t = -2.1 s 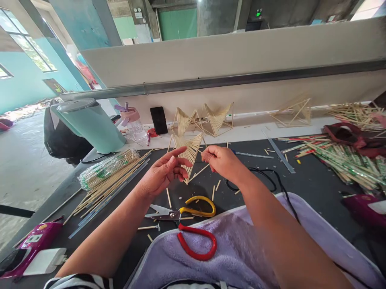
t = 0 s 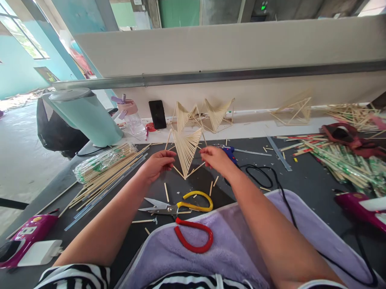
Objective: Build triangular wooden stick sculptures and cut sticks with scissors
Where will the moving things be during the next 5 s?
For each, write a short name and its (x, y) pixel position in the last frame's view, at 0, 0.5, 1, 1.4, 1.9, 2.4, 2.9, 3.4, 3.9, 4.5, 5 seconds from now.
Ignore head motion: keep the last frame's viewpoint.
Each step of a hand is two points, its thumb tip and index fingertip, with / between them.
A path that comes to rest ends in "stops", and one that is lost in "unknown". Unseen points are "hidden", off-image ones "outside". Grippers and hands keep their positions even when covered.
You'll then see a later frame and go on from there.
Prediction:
triangular wooden stick sculpture: (186, 149) (185, 149) (188, 147) (193, 147) (197, 148) (198, 149) (193, 150) (197, 149) (199, 148) (197, 150) (200, 153)
left hand: (176, 160)/(176, 156) (185, 170)/(184, 169) (178, 149)/(175, 149) (172, 128)/(173, 127) (175, 130)/(174, 132) (174, 131)/(173, 130) (174, 132)/(174, 132) (174, 133)/(174, 131) (175, 133)/(175, 131) (174, 134)/(173, 132) (177, 136)/(176, 134)
right hand: (202, 155)/(200, 155) (184, 176)/(183, 173) (184, 174)/(184, 174) (184, 173)/(184, 174) (185, 173)/(185, 174) (185, 174)/(186, 174) (186, 177)/(186, 174) (184, 174)/(185, 175) (184, 174)/(184, 174) (182, 176)/(182, 176) (182, 179)/(183, 181)

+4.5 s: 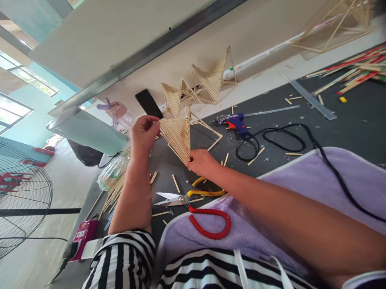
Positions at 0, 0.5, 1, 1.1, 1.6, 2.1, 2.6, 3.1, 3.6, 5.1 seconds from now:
triangular wooden stick sculpture: (179, 136) (182, 138) (175, 147) (174, 148) (181, 149) (181, 152) (187, 149) (191, 145) stops
blue hot glue gun: (235, 123) (235, 123) (235, 123) (235, 123) (235, 123) (235, 123) (235, 123) (233, 122) (231, 121) (205, 95)
left hand: (159, 124)/(158, 121) (164, 124)/(163, 122) (157, 130)/(158, 127) (157, 131)/(158, 128) (162, 133)/(165, 129) (163, 132)/(168, 127) (176, 137)/(171, 121) (180, 132)/(177, 123) (181, 132)/(178, 122) (179, 133)/(177, 119)
right hand: (188, 164)/(188, 164) (188, 167)/(189, 168) (184, 174)/(180, 167) (191, 180)/(186, 172) (188, 121)/(188, 121) (168, 133)/(165, 127) (172, 127)/(176, 124) (182, 118)/(181, 113) (234, 116)/(248, 119) (209, 108)/(207, 98)

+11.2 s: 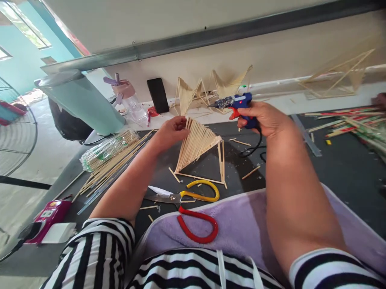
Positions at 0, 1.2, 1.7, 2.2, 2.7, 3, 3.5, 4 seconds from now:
triangular wooden stick sculpture: (198, 148) (196, 147) (194, 147) (197, 151) (197, 151) (198, 152) (200, 151) (205, 139)
blue hot glue gun: (240, 105) (237, 148) stops
left hand: (193, 133)/(193, 125) (190, 133)/(194, 126) (190, 134)/(193, 125) (192, 136)/(198, 121) (192, 136)/(198, 121) (193, 137)/(198, 121) (195, 136)/(198, 113) (194, 128)/(192, 137)
right hand: (235, 112)/(233, 110) (232, 118)/(232, 122) (194, 122)/(194, 120) (190, 125)/(194, 123) (187, 126)/(191, 125) (187, 127)/(191, 126) (191, 124)/(194, 124) (202, 106)/(203, 109)

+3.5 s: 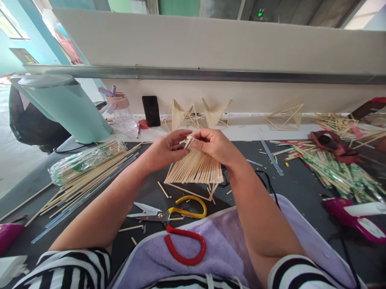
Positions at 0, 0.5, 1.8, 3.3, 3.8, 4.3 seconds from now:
triangular wooden stick sculpture: (195, 167) (200, 156) (180, 146) (180, 140) (180, 142) (181, 146)
left hand: (191, 153)/(194, 133) (191, 146)/(188, 154) (173, 132)/(168, 142) (168, 127)/(161, 138) (168, 129)/(162, 138) (173, 134)/(168, 141)
right hand: (190, 143)/(190, 143) (200, 130)/(199, 131) (205, 127)/(211, 140) (195, 132)/(193, 131) (195, 133)/(193, 131) (197, 135)/(195, 134)

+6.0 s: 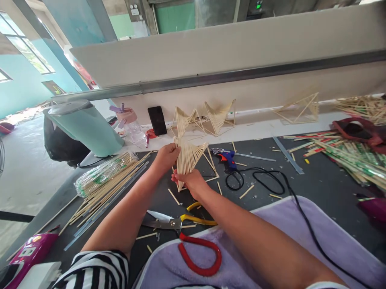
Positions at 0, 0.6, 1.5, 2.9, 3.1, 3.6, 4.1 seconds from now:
triangular wooden stick sculpture: (190, 158) (190, 150) (194, 150) (199, 146) (201, 145) (197, 149) (191, 150)
right hand: (173, 176)/(175, 171) (180, 171)/(178, 172) (184, 171)/(183, 173) (180, 167)/(180, 164) (180, 167)/(182, 161) (179, 173)/(179, 167) (182, 175)/(180, 170)

